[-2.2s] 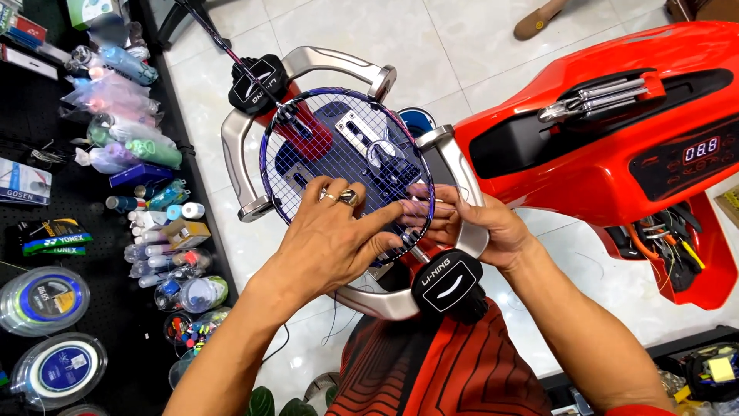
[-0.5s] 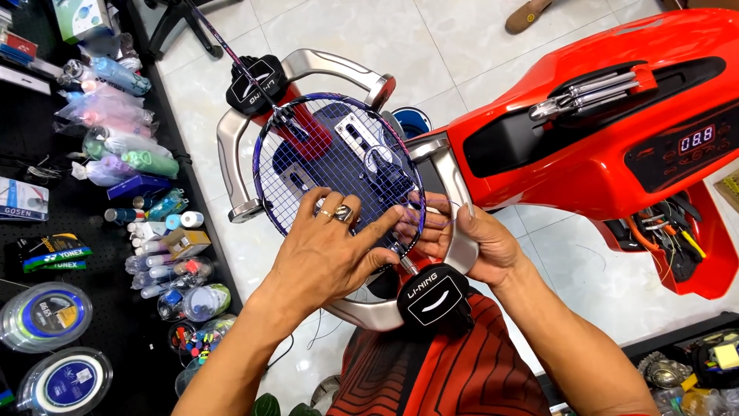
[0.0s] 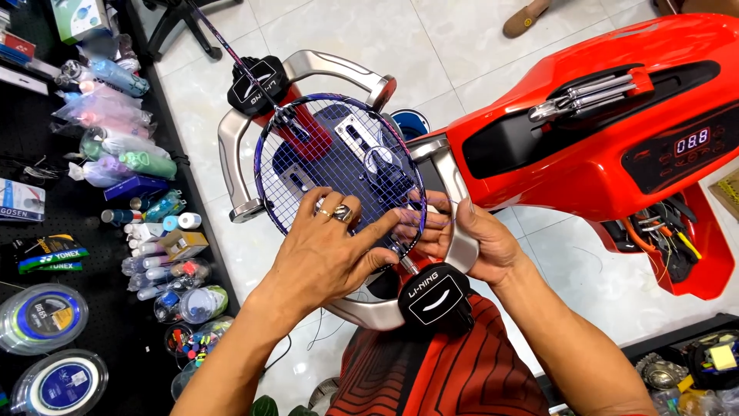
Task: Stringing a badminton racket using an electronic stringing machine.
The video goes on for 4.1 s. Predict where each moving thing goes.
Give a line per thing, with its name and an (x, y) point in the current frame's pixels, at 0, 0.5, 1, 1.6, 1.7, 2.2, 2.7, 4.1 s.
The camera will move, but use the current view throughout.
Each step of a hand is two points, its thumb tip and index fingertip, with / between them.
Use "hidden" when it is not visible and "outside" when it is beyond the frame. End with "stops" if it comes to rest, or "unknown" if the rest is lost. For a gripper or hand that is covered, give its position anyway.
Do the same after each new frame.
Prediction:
thin blue racket string: (406, 214) (409, 213) (413, 211) (411, 210) (410, 210) (415, 198) (419, 202) (406, 203)
left hand: (396, 254)/(396, 211) (400, 237)/(403, 209) (402, 242)/(408, 206) (404, 249)/(399, 206) (404, 248)/(401, 202) (399, 200)/(410, 195) (427, 188)/(418, 185) (388, 197)/(397, 195)
right hand: (465, 201)/(416, 196) (465, 199)/(420, 195) (467, 202)/(425, 196) (467, 207)/(427, 195) (468, 208)/(427, 196) (468, 205)/(425, 191) (473, 201)/(434, 189) (479, 199)/(421, 197)

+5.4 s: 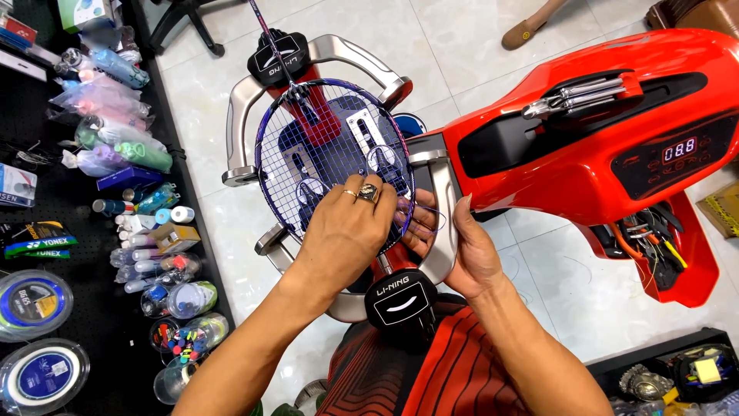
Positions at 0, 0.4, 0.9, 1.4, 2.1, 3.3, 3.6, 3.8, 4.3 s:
thin blue racket string: (413, 213) (413, 211) (413, 208) (413, 203) (436, 185) (416, 215) stops
left hand: (386, 195)/(385, 186) (389, 195)/(386, 188) (388, 192)/(399, 193) (402, 192)/(402, 198) (438, 159)/(444, 157) (402, 191)/(395, 188) (397, 190)/(395, 189) stops

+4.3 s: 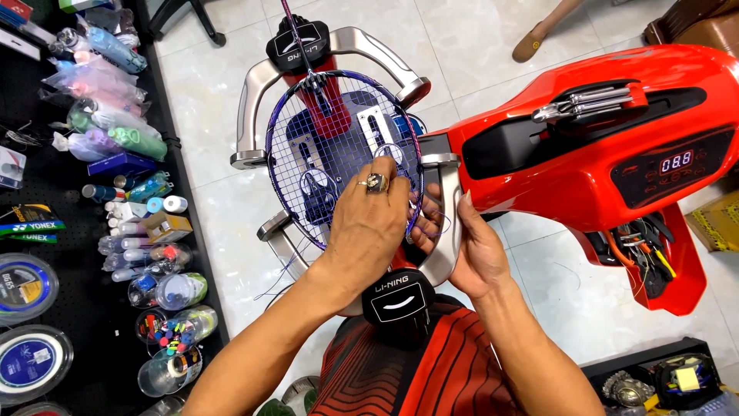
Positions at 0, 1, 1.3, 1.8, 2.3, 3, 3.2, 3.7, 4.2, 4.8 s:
purple badminton racket: (344, 161) (342, 160) (342, 160) (340, 162) (339, 165) (350, 174) stops
silver racket mounting turntable: (348, 172) (346, 173) (345, 172) (344, 174) (344, 175) (357, 184) stops
thin blue racket string: (420, 213) (420, 212) (420, 212) (423, 200) (425, 201) (446, 203) (456, 207) (453, 213) (487, 184) (564, 182)
left hand: (404, 184)/(403, 187) (407, 185)/(401, 188) (410, 186)/(403, 186) (418, 190)/(407, 194) (417, 191)/(412, 196) (347, 234)/(339, 219) (285, 258)/(274, 249) (307, 251)/(304, 244) (249, 297)/(247, 291) outside
right hand: (468, 196)/(431, 188) (466, 199)/(430, 191) (466, 200)/(430, 190) (432, 200)/(428, 183) (434, 199)/(434, 198) (485, 189)/(479, 192) (477, 195)/(480, 174) (472, 181)/(477, 177) (533, 153)/(537, 154) (617, 125)/(639, 128)

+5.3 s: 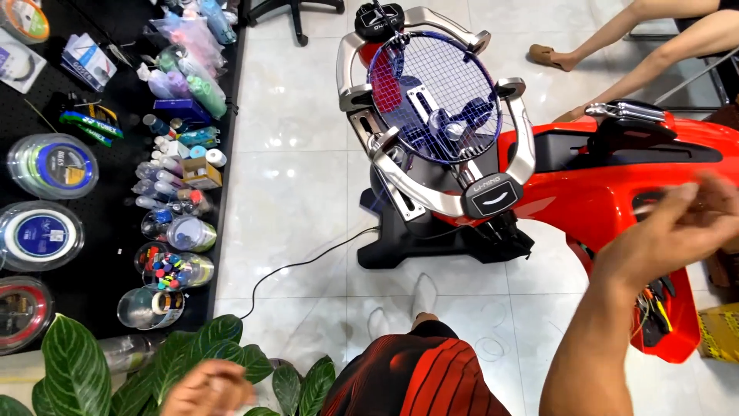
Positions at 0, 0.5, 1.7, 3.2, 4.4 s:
purple badminton racket: (434, 97) (434, 97) (437, 86) (418, 106) (443, 94)
silver racket mounting turntable: (432, 119) (432, 119) (431, 110) (416, 126) (438, 117)
thin blue racket string: (531, 168) (398, 242) (436, 185) (412, 191) (418, 199)
left hand: (224, 385)/(241, 371) (315, 394)/(331, 382) (458, 84)/(466, 75) (450, 102)/(452, 105) (453, 110)/(453, 116)
right hand: (672, 183)/(690, 182) (425, 240)/(407, 236) (433, 239)/(424, 198) (410, 267)/(393, 229) (430, 276)/(404, 234)

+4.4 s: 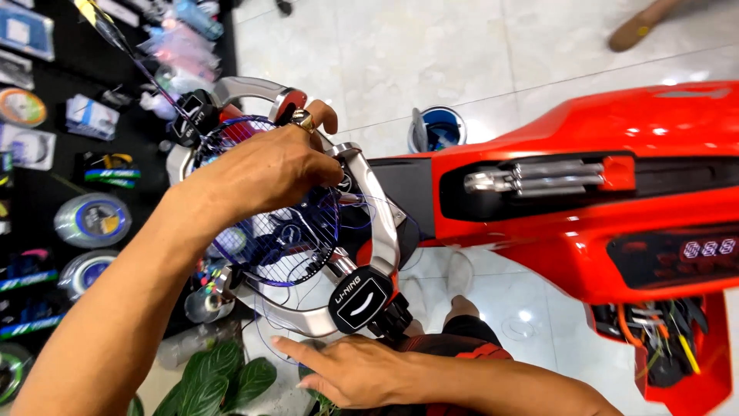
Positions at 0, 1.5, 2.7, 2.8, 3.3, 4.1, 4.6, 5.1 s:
purple badminton racket: (266, 201) (273, 207) (279, 208) (279, 207) (268, 216) (305, 225) (311, 207) (293, 192)
silver racket mounting turntable: (289, 208) (296, 213) (310, 211) (310, 211) (295, 221) (313, 224) (316, 211) (300, 199)
thin blue racket string: (266, 324) (342, 368) (350, 369) (349, 368) (345, 365) (472, 338) (519, 308) (524, 239)
left hand: (319, 180)/(321, 189) (295, 185)/(329, 183) (320, 197)/(325, 191) (320, 195)/(321, 196) (323, 193)/(320, 194) (350, 178)/(358, 186) (338, 148)/(347, 148) (307, 129)/(308, 119)
right hand: (306, 383)/(280, 339) outside/(383, 415) (417, 398)/(388, 401) (416, 397)/(387, 400) (422, 404)/(390, 400) (510, 379)/(510, 370) (573, 360)/(571, 368) (632, 250)/(650, 255)

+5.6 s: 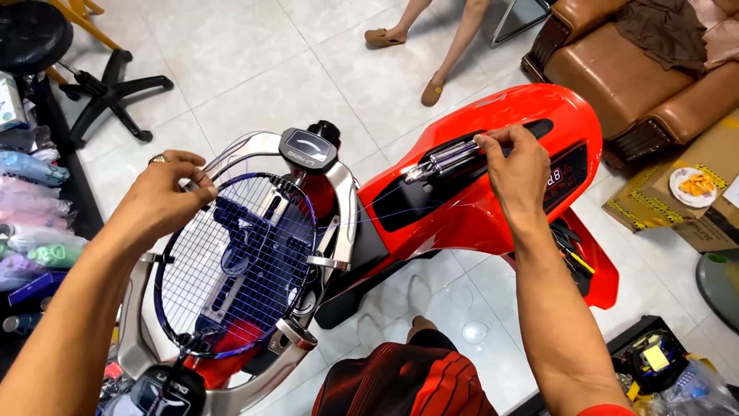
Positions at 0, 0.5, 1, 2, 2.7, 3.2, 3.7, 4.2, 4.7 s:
purple badminton racket: (236, 265) (245, 258) (274, 236) (290, 232) (263, 268) stops
silver racket mounting turntable: (242, 268) (252, 267) (277, 249) (296, 246) (269, 274) stops
thin blue racket string: (398, 188) (391, 197) (428, 178) (413, 164) (391, 182) stops
dark blue swivel string clamp: (294, 272) (294, 272) (294, 272) (294, 272) (320, 272) (326, 266) (318, 250) (313, 248) (312, 237)
left hand: (211, 193)/(206, 207) (206, 196)/(202, 212) (216, 184)/(219, 198) (209, 192)/(224, 200) (341, 398)/(341, 385) (317, 276)/(313, 271) (330, 260)/(334, 263) (324, 265)/(335, 286) (319, 253)/(331, 269)
right hand: (482, 139)/(490, 142) (493, 138)/(510, 155) (526, 133)/(536, 138) (425, 201)/(456, 195) (350, 254)/(345, 243) (339, 248)/(339, 236) (326, 260)/(324, 239) (330, 254)/(312, 229) (333, 250)/(321, 239)

